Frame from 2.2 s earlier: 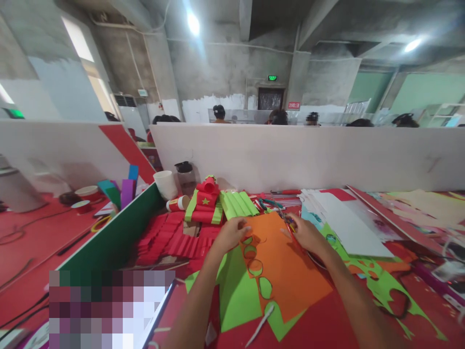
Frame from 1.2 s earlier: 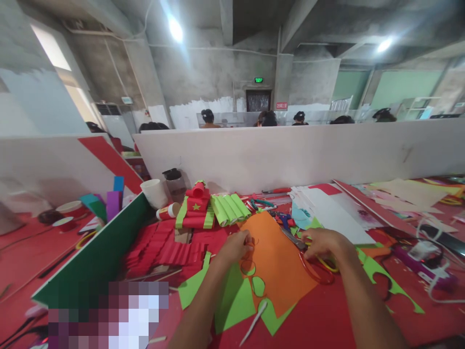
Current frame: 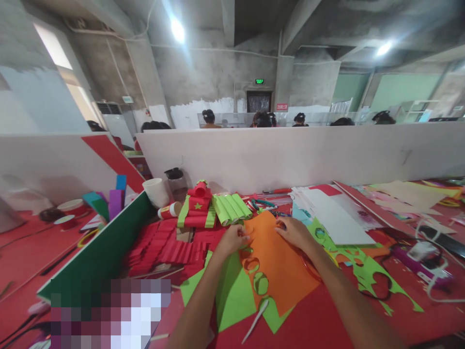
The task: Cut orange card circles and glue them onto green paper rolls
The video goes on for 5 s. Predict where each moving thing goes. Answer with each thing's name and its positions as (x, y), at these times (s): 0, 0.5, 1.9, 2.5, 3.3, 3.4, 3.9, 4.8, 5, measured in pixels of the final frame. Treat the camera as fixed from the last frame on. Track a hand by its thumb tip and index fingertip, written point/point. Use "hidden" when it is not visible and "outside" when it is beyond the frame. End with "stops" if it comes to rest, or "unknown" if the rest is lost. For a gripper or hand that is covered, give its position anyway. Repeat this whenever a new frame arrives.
orange card sheet: (278, 260) (266, 241) hidden (314, 207) stops
small orange card circle: hidden hidden (250, 233) (257, 232) (250, 228) (252, 230) (248, 249) (234, 238) (234, 237)
left hand: (249, 239)/(246, 238) (246, 223)/(239, 223) (252, 232)/(248, 234) (257, 238)/(255, 239) (250, 234)/(249, 233) (250, 236)/(250, 234) (246, 248)/(247, 246) (228, 237)/(231, 237) (228, 237)/(230, 236)

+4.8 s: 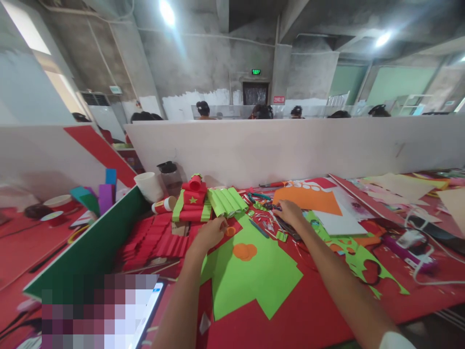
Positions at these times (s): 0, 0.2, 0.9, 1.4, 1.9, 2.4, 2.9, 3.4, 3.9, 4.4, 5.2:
blue hot glue gun: (275, 207) (275, 207) (276, 209) (276, 210) (277, 203) (280, 201) (290, 203) (306, 186) (305, 182) (305, 182) (309, 187)
small green paper strip: hidden hidden hidden hidden hidden (246, 218) (267, 208) (277, 205) hidden hidden hidden
left hand: (224, 231)/(227, 230) (224, 230)/(227, 229) (228, 233)/(227, 231) (230, 234)/(229, 231) (225, 230)/(223, 231) (246, 218)/(244, 218) (260, 212)/(257, 211) (268, 205)/(266, 204) (251, 212)/(255, 204) (208, 226)/(223, 206) (223, 208)/(230, 196)
right hand: (275, 211)/(277, 208) (274, 212)/(277, 209) (270, 216)/(269, 215) (280, 215)/(284, 213) (287, 211)/(289, 209) (289, 210)/(291, 209) (288, 208)/(290, 208) (302, 195)/(305, 193) (301, 196)/(302, 192) (298, 199)/(300, 193) (303, 194)/(304, 195)

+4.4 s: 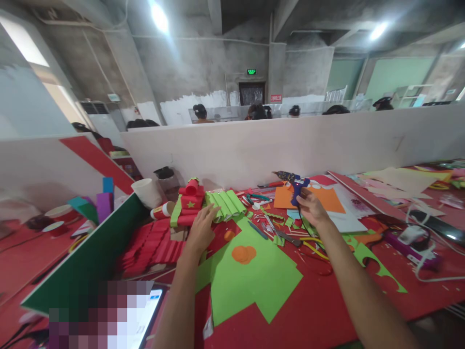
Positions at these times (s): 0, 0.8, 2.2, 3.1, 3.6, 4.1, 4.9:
blue hot glue gun: (295, 183) (302, 187) (260, 189) (247, 199) (249, 199) stops
row of green paper rolls: (226, 204) (230, 206) (231, 211) stops
left hand: (206, 230)/(220, 209) (220, 211)/(226, 199) (226, 220)/(224, 210) (232, 225)/(227, 208) stops
right hand: (295, 199)/(297, 192) (300, 193)/(302, 194) (254, 197)/(264, 203) (241, 206)/(242, 205) (242, 206)/(245, 206) (245, 204)/(251, 208) (247, 206)/(256, 210)

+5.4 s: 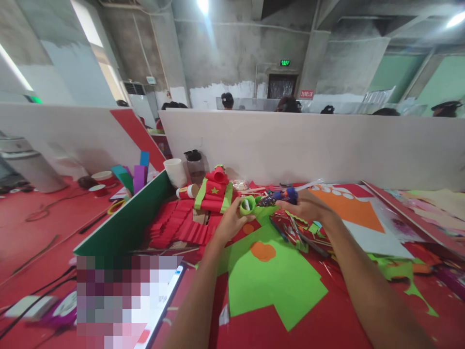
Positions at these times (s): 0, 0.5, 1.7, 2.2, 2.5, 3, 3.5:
right hand: (276, 203)/(292, 210) (276, 204)/(291, 210) (274, 207)/(282, 212) unknown

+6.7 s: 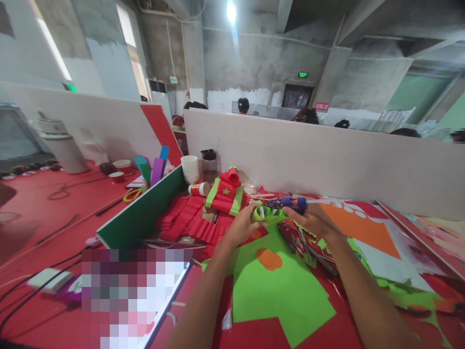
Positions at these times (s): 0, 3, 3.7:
blue hot glue gun: (292, 204) hidden (320, 212)
left hand: (267, 225)/(264, 208) (267, 225)/(264, 208) (259, 215)/(256, 204)

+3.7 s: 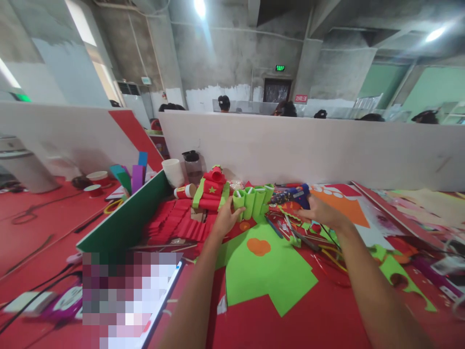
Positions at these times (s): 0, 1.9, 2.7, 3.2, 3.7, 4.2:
blue hot glue gun: (296, 196) (299, 231) (299, 231) hidden hidden hidden
small orange card circle: (245, 226) hidden hidden (247, 186) (238, 192) (238, 194)
right hand: (292, 209)/(293, 206) (244, 235)/(242, 236) (240, 248)/(239, 250) (251, 186)/(244, 184) (245, 193)/(236, 190) (244, 197)/(237, 192)

